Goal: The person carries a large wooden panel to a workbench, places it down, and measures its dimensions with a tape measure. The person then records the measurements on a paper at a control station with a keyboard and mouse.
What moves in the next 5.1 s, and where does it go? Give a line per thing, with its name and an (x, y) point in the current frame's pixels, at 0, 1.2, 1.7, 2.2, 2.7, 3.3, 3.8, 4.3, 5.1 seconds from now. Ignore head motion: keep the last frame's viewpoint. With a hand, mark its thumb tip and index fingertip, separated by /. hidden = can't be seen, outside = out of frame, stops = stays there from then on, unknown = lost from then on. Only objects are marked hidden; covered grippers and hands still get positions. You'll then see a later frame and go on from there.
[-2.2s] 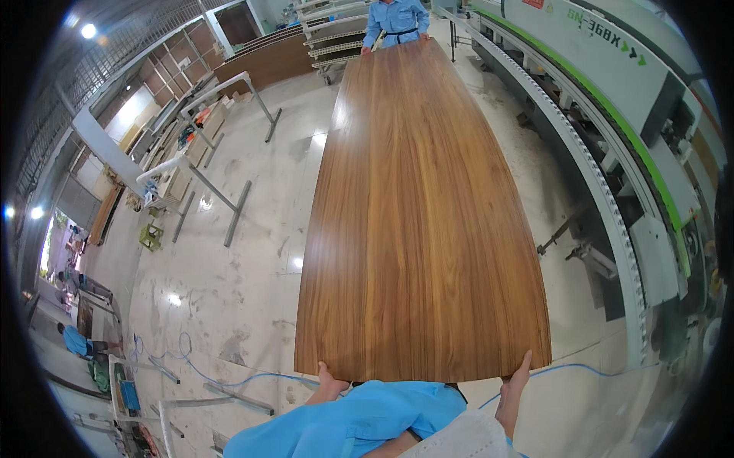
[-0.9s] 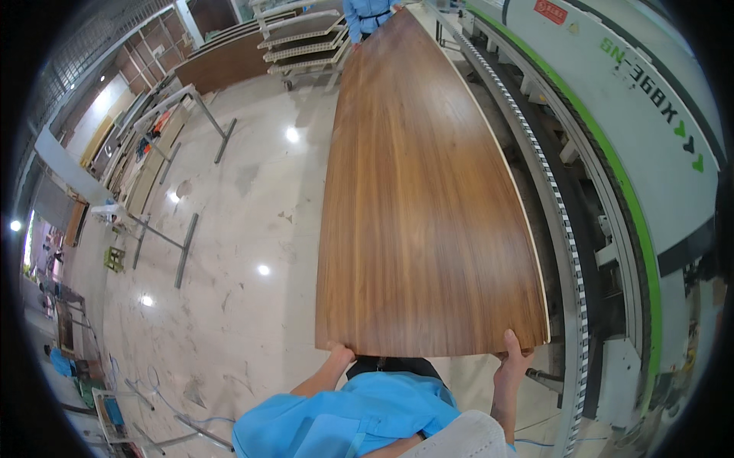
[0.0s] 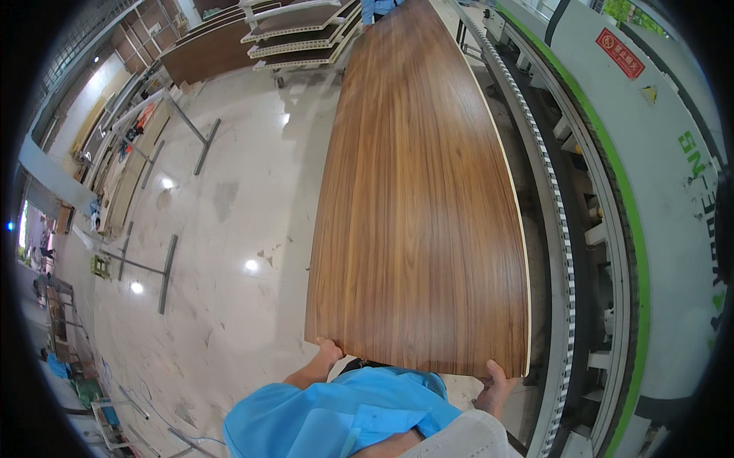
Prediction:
large brown wood-grain panel: (415, 155) (425, 65) (431, 36) (425, 23) (424, 9) outside outside outside outside
left hand: (316, 335)/(336, 334) (333, 199)/(350, 205) (357, 145)/(370, 156) (361, 111)/(372, 120) (366, 80)/(377, 89) (374, 59)/(384, 67) (376, 40)/(384, 47) (381, 27)/(389, 33) (384, 12)/(390, 18)
right hand: (490, 366)/(504, 350) (497, 151)/(507, 162) (495, 89)/(506, 102) (478, 51)/(488, 64) (463, 23)/(473, 34) (456, 10)/(466, 17) outside/(459, 5) outside outside

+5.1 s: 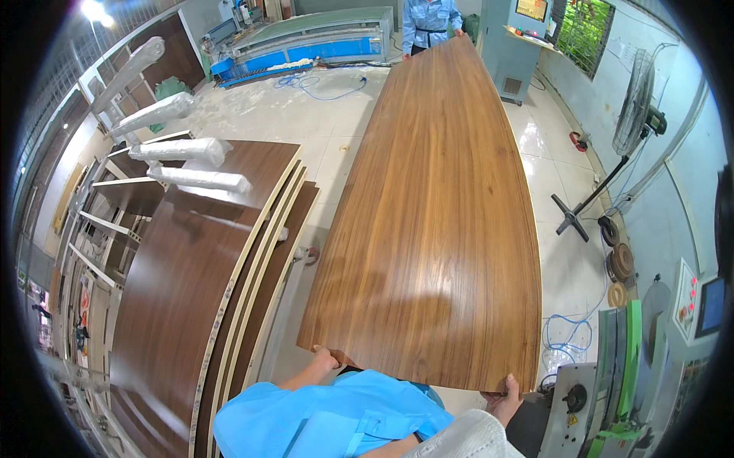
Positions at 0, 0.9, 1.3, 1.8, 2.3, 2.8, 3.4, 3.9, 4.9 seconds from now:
large brown wood-grain panel: (434, 189) (437, 115) (444, 102) (431, 100) (441, 108) (442, 111) (426, 111) (404, 104) (385, 91)
left hand: (312, 342)/(328, 351) (334, 248)/(345, 258) (351, 222)/(362, 231) (346, 206)/(358, 208) unknown
right hand: (512, 376)/(511, 372) (522, 225)/(514, 239) (527, 196)/(517, 210) (510, 193)/(498, 205) (536, 197)/(525, 211) (539, 199)/(527, 211) (535, 188)/(525, 202) (525, 175)/(511, 184) (489, 118)/(486, 132)

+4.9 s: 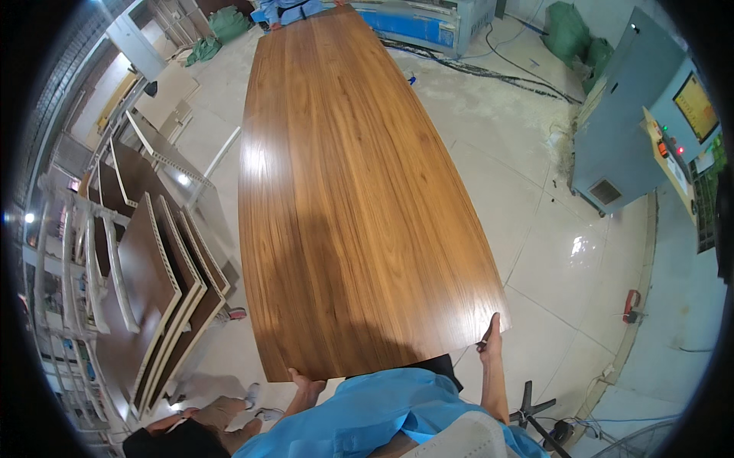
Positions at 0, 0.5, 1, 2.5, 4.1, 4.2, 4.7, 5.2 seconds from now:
large brown wood-grain panel: (344, 166) (376, 111) (402, 68) outside outside outside outside outside
right hand: (498, 313)/(481, 322) (525, 194)/(519, 213) (527, 119)/(524, 133) (494, 8)/(494, 17) outside/(486, 1) outside/(486, 2) (487, 1)/(488, 6) (486, 2)/(486, 9)

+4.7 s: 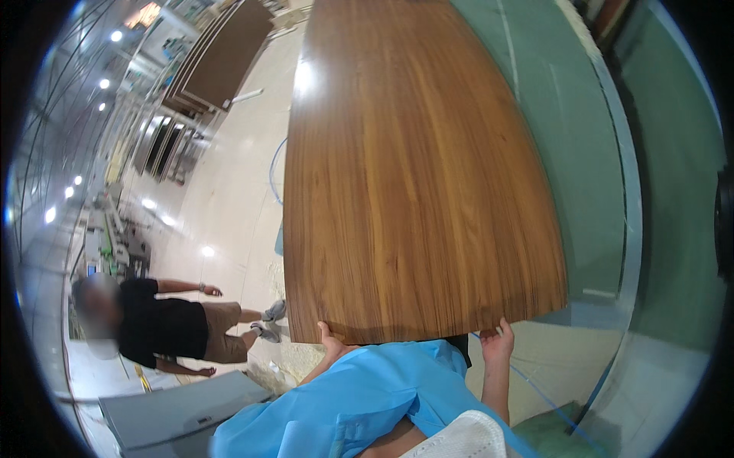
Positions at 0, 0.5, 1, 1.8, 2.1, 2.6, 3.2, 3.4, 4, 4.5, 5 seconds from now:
large brown wood-grain panel: (404, 137) (416, 137) (446, 136) (415, 130) (418, 162) (414, 154) (415, 192) (414, 193) (415, 198) (412, 198) (416, 205)
left hand: (319, 318)/(344, 320) (318, 309)/(340, 303) (371, 270)/(379, 276) (336, 238)/(342, 246) (302, 229)/(302, 231) (321, 160)/(318, 161) (318, 160)/(317, 160) (317, 158)/(316, 158) (315, 159)/(316, 158) (316, 164)/(311, 161) (309, 181)/(305, 189)
right hand: (505, 315)/(497, 316) (499, 310)/(484, 310) (534, 283)/(523, 286) (487, 267)/(479, 267) (500, 281)/(495, 284) (557, 239)/(565, 257) (563, 236)/(577, 256) stops

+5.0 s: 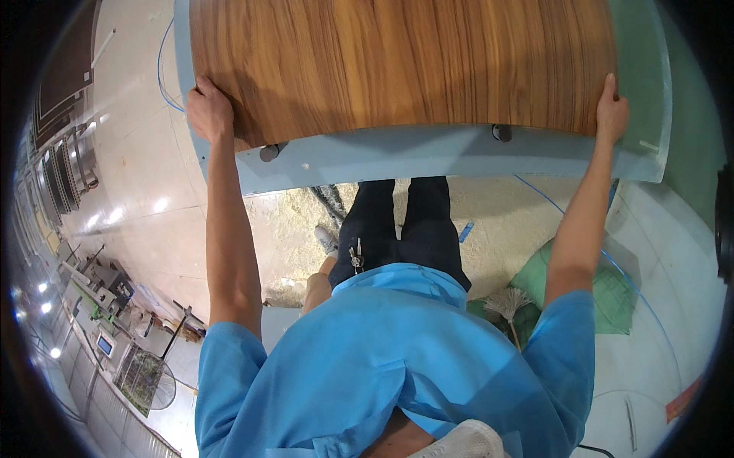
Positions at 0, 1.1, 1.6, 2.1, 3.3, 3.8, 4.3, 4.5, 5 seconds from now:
large brown wood-grain panel: (404, 34) hidden outside outside outside outside outside outside outside
left hand: (203, 76)/(204, 91) (240, 125)/(241, 129) (242, 124)/(245, 125) (244, 122)/(246, 124) (239, 118)/(208, 120) (232, 105)/(209, 119) (228, 96)/(202, 111) stops
right hand: (608, 74)/(616, 96) (601, 98)/(603, 115) (614, 97)/(611, 112) (603, 102)/(610, 120) (531, 51)/(541, 30) (574, 62)/(591, 52) (574, 56)/(590, 45) (568, 53)/(584, 42) (568, 54)/(584, 43)

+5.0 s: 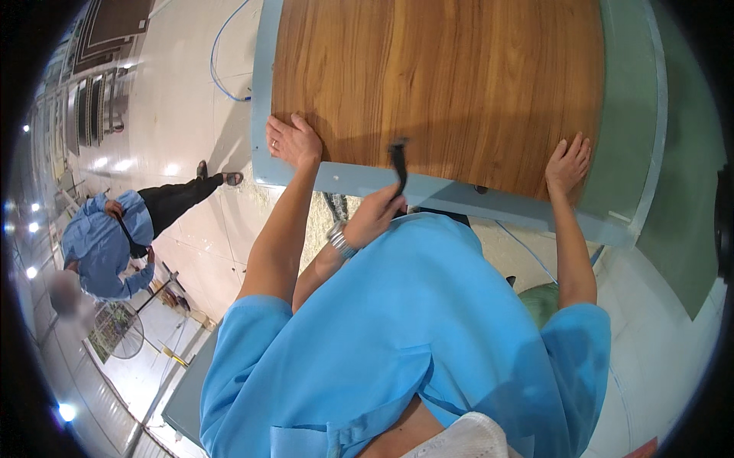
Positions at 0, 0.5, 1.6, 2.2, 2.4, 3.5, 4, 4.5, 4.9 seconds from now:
large brown wood-grain panel: (442, 66) (443, 96) outside outside outside outside stops
left hand: (295, 116)/(268, 119) (296, 115)/(268, 118) (305, 114)/(276, 115) (308, 113)/(278, 114) (310, 112)/(279, 114) (316, 112)/(285, 112) (318, 103)/(288, 106) (325, 104)/(293, 99) (332, 205)/(324, 202)
right hand: (563, 141)/(581, 133) (564, 141)/(583, 134) (568, 141)/(585, 134) (569, 140)/(586, 133) (571, 140)/(587, 134) (577, 138)/(591, 131) (452, 68)/(460, 41) (383, 77)/(379, 50) (375, 77)/(380, 49)

